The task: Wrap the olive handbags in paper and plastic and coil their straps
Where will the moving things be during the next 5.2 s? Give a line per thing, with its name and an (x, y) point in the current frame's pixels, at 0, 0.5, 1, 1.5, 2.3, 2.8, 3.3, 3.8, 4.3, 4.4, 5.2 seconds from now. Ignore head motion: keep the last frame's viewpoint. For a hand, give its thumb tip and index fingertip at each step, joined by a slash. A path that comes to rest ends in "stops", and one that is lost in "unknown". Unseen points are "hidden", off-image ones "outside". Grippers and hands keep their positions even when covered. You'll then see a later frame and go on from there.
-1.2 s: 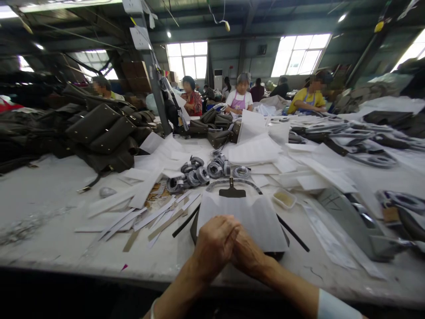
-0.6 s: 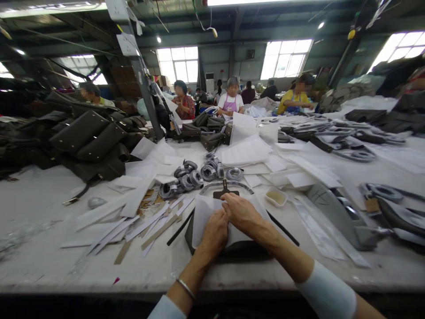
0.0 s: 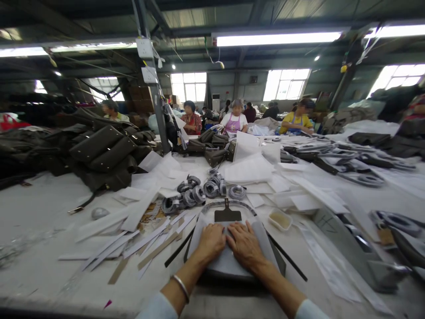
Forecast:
olive handbag: (230, 248) (227, 235) (228, 233) (229, 233) (232, 254) (234, 256) (234, 256) (234, 254) (235, 254) (234, 253) (230, 254)
white wrapping sheet: (228, 250) (226, 239) (228, 239) (229, 240) (230, 262) (236, 268) (236, 266) (232, 257) (231, 253) (232, 253) (220, 252)
left hand: (223, 238)/(225, 232) (218, 231)/(221, 232) (220, 229)/(220, 233) (222, 230)/(223, 231) (211, 233)/(218, 226) (232, 250)/(238, 257) (231, 266)/(242, 259) (240, 297)/(241, 262) (244, 298)/(242, 259) (243, 298)/(242, 260) (238, 285)/(239, 267)

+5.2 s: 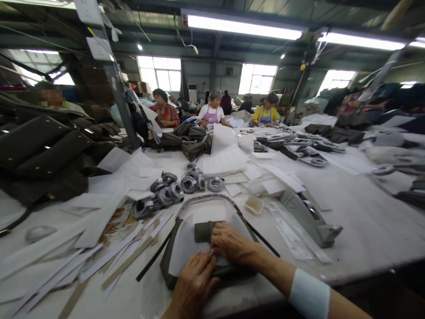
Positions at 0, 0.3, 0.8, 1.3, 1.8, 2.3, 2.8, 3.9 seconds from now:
white wrapping sheet: (199, 248) (199, 246) (198, 249) (209, 248) (208, 246) (208, 248) (208, 248) (195, 247)
translucent plastic sleeve: (288, 234) (288, 234) (288, 234) (288, 234) (283, 222) (291, 232) (301, 265) (231, 281)
left hand: (218, 276)/(218, 258) (216, 274)/(217, 256) (217, 273)/(222, 258) (216, 272)/(223, 259) (216, 272)/(224, 259) (219, 271)/(227, 257) (218, 270)/(226, 258) (206, 250)/(214, 251)
right hand: (214, 250)/(214, 252) (216, 248)/(215, 249) (222, 252)/(212, 240) (273, 216)/(270, 218) (296, 231)/(292, 234) (302, 224)/(301, 231) (297, 237)/(303, 242) (214, 257)/(210, 235)

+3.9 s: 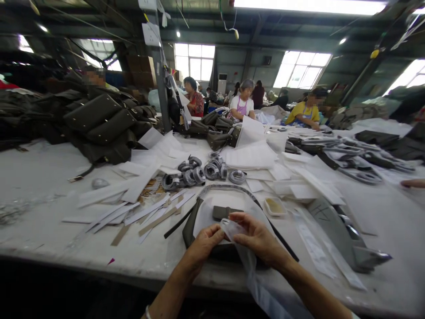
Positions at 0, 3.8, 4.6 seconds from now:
translucent plastic sleeve: (249, 261) (294, 222) (294, 222)
white foam strip: hidden (143, 165) (224, 228)
left hand: (226, 229)/(232, 233) (134, 170)/(134, 164) (227, 244)/(235, 231)
right hand: (233, 238)/(230, 218) (237, 256)/(226, 244) (264, 258)/(251, 247)

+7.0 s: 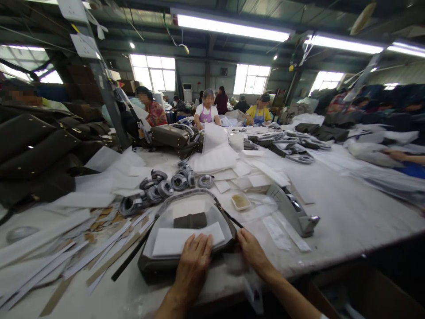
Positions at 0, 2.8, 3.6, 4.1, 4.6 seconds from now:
olive handbag: (189, 239) (183, 234) stops
white wrapping sheet: (188, 208) (185, 207) (184, 205) (178, 205) (180, 204)
white foam strip: (189, 239) (181, 227) (181, 228) (182, 233) (183, 234)
plastic-wrapped strap: (254, 292) (178, 276) (158, 280) (143, 284) (143, 284)
left hand: (206, 248)/(212, 235) (201, 240)/(202, 233) (203, 247)/(205, 231) (201, 241)/(206, 229) (200, 241)/(206, 229)
right hand: (235, 231)/(239, 242) (175, 267)/(166, 287) unknown

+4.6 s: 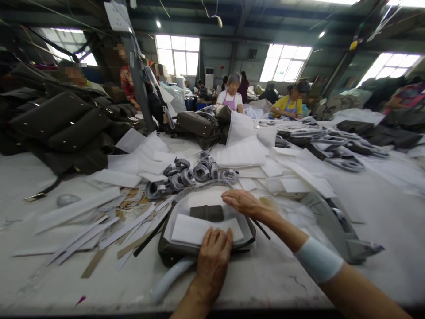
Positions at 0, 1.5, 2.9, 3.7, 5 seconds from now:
olive handbag: (207, 229) (208, 233) (206, 235) (205, 238) (205, 239)
translucent plastic sleeve: (292, 213) (292, 213) (287, 231) outside (232, 237)
white foam strip: (207, 230) (203, 232) (194, 232) (196, 235) (193, 238)
left hand: (225, 242)/(231, 231) (218, 251)/(231, 235) (209, 253)/(223, 236) (210, 259)/(226, 241) (214, 260)/(231, 246)
right hand: (226, 202)/(222, 203) (250, 235)/(246, 230) (284, 254)/(283, 244) (304, 256)/(293, 234) (223, 214)/(218, 205)

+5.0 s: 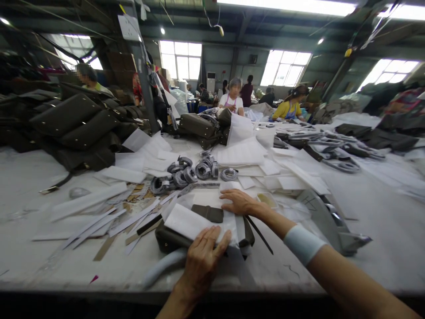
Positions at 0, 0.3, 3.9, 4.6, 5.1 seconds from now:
olive handbag: (206, 227) (205, 228) (207, 216) (206, 214) (211, 222)
translucent plastic sleeve: (231, 226) (229, 236) (240, 224) (234, 214) (239, 220)
right hand: (223, 208)/(219, 200) (237, 182)/(234, 180) (217, 214)/(217, 202) (226, 230)/(224, 228) (236, 244)/(233, 232)

